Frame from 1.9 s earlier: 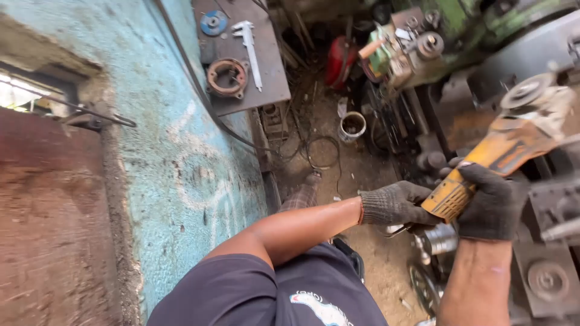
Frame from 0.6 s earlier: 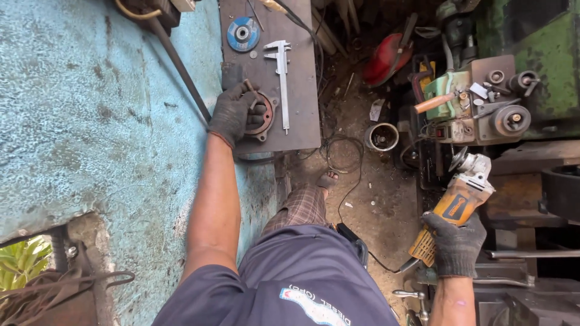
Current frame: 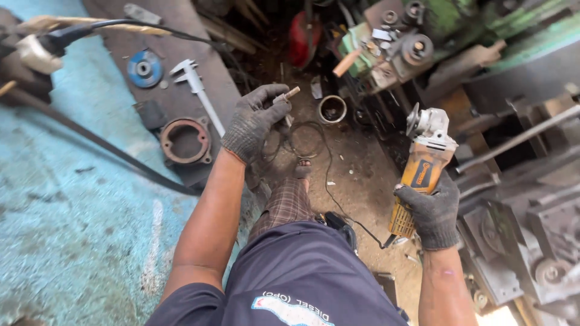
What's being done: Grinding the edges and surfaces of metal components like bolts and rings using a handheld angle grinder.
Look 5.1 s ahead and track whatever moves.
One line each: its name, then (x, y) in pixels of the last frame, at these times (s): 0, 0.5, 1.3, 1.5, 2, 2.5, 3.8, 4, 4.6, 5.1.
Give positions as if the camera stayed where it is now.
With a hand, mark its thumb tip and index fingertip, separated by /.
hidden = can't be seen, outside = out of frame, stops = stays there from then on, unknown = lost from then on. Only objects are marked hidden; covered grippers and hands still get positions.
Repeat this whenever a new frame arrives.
yellow angle grinder: (421, 172) (432, 197) (400, 176) (397, 174) (391, 170) (386, 169) (385, 167) stops
small metal bolt with hinged pin: (285, 98) (360, 132) (359, 132) (356, 130) (349, 129) (345, 128) (346, 135) (346, 134) (344, 129) (343, 125)
left hand: (291, 105)/(288, 92) (360, 135)/(358, 117) (360, 140)/(361, 130) (355, 139)/(356, 127) (351, 136)/(346, 123) (352, 130)/(343, 125) (346, 126)/(340, 132) (341, 127)/(338, 137) (343, 121)/(344, 133) (341, 119)/(343, 130)
right hand: (395, 187)/(413, 175) (407, 202)/(436, 191) (378, 187)/(426, 157) (372, 184)/(419, 155) (366, 181)/(412, 151) (361, 180)/(405, 150) (364, 182)/(408, 150) (366, 183)/(406, 155) (364, 181)/(406, 154) (363, 179)/(402, 155)

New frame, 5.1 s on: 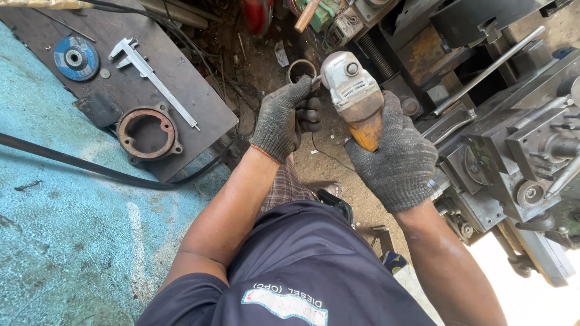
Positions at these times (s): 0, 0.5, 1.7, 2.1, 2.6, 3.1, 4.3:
yellow angle grinder: (362, 119) (371, 116) (362, 122) (364, 121) (362, 120) (370, 119) (419, 125)
small metal bolt with hinged pin: (314, 82) (316, 83) (315, 86) (311, 83) (311, 84) (311, 84) (295, 71)
left hand: (311, 75)/(316, 87) (307, 75)/(316, 89) (316, 77)/(317, 94) (305, 74)/(316, 90) (302, 75)/(318, 92) (304, 73)/(318, 90) (291, 70)/(290, 85)
right hand: (345, 136)/(382, 101) (349, 134)/(389, 99) (344, 141)/(382, 106) (348, 141)/(385, 101) (344, 140)/(382, 99) (350, 139)/(387, 98) (389, 134)/(428, 111)

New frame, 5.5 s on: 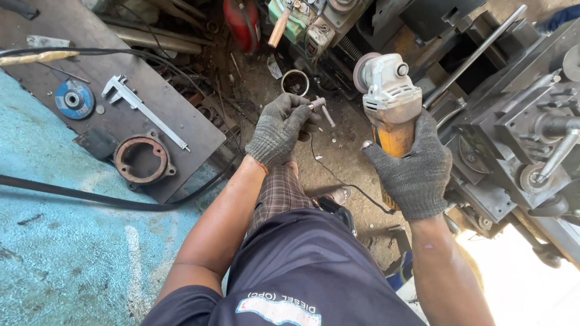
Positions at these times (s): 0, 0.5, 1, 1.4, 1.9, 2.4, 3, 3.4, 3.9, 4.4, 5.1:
yellow angle grinder: (394, 129) (393, 127) (377, 136) (362, 139) (358, 142) (362, 139) (358, 142) (362, 140) (358, 142) stops
small metal bolt with hinged pin: (319, 105) (314, 103) (316, 103) (315, 104) (310, 100) (311, 101) (310, 100) (311, 99) (309, 102) (309, 100) (307, 97)
right hand: (363, 139)/(413, 107) (365, 138)/(410, 111) (348, 153)/(392, 116) (343, 155)/(377, 121) (336, 155)/(372, 123) (339, 159)/(378, 123) (340, 160)/(373, 126) (341, 160)/(377, 125) (337, 161)/(372, 126) (337, 161)/(370, 126) (334, 165)/(370, 130)

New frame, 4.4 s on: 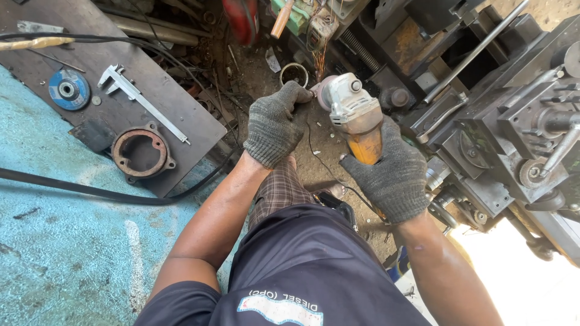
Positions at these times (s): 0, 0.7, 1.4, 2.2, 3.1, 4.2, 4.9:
yellow angle grinder: (362, 135) (362, 138) (376, 135) (372, 134) stops
left hand: (311, 97)/(310, 97) (310, 98)/(311, 100) (309, 96)/(303, 93) (326, 104)/(321, 108) (324, 101)/(320, 106) (324, 97)/(318, 98) (320, 102)/(314, 101)
right hand: (342, 153)/(375, 118) (339, 158)/(376, 123) (349, 150)/(389, 121) (346, 154)/(385, 120) (348, 156)/(381, 124) (342, 163)/(379, 125) (346, 152)/(381, 119)

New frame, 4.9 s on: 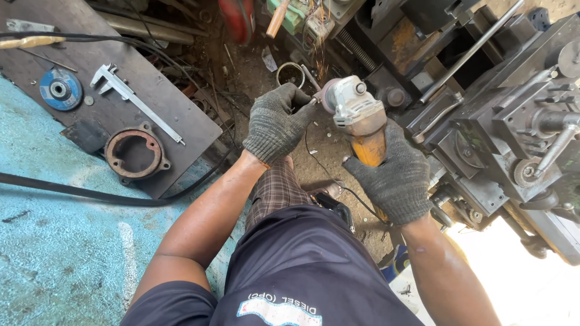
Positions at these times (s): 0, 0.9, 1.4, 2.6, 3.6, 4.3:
yellow angle grinder: (366, 138) (367, 137) (371, 135) (381, 135) (370, 133) (369, 134)
left hand: (315, 103)/(310, 101) (313, 102)/(311, 96) (317, 102)/(314, 94) (308, 98)/(308, 90) (315, 98)/(312, 93) (314, 106)/(315, 99)
right hand: (342, 153)/(376, 120) (343, 154)/(377, 126) (345, 150)/(381, 121) (356, 151)/(392, 123) (343, 150)/(382, 119) (342, 151)/(378, 123)

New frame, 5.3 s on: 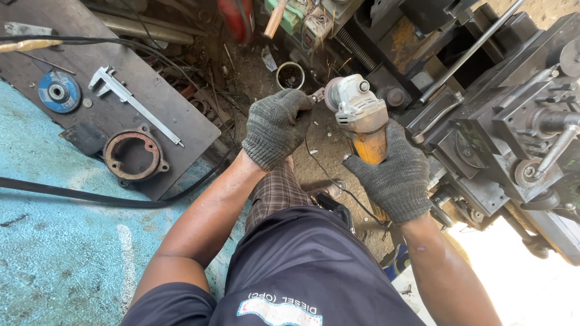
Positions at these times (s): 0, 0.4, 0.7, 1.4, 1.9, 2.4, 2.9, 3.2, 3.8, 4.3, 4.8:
yellow angle grinder: (368, 135) (366, 138) (376, 135) (372, 139) (370, 137) (364, 139) (367, 140) (367, 140) (381, 140) (379, 140) (375, 142)
small metal bolt with hinged pin: (317, 95) (316, 99) (318, 98) (322, 98) (320, 97) (316, 97) (318, 102) (318, 101) (306, 101) (308, 106) (317, 110)
left hand: (315, 110)/(312, 108) (313, 110)/(313, 109) (310, 109)/(316, 109) (315, 106)/(319, 109) (315, 107)/(317, 110) (312, 108)/(316, 111) (312, 114)/(313, 116) (311, 113)/(314, 114) (298, 105)/(296, 102) (301, 116)/(306, 113) (313, 119)/(320, 121)
right hand: (343, 152)/(377, 125) (344, 157)/(378, 128) (351, 152)/(383, 130) (350, 151)/(381, 133) (343, 156)/(380, 129) (339, 159)/(374, 129) (342, 157)/(376, 130) (344, 155)/(374, 134) (358, 155)/(386, 138) (357, 156)/(387, 139) (348, 159)/(380, 139)

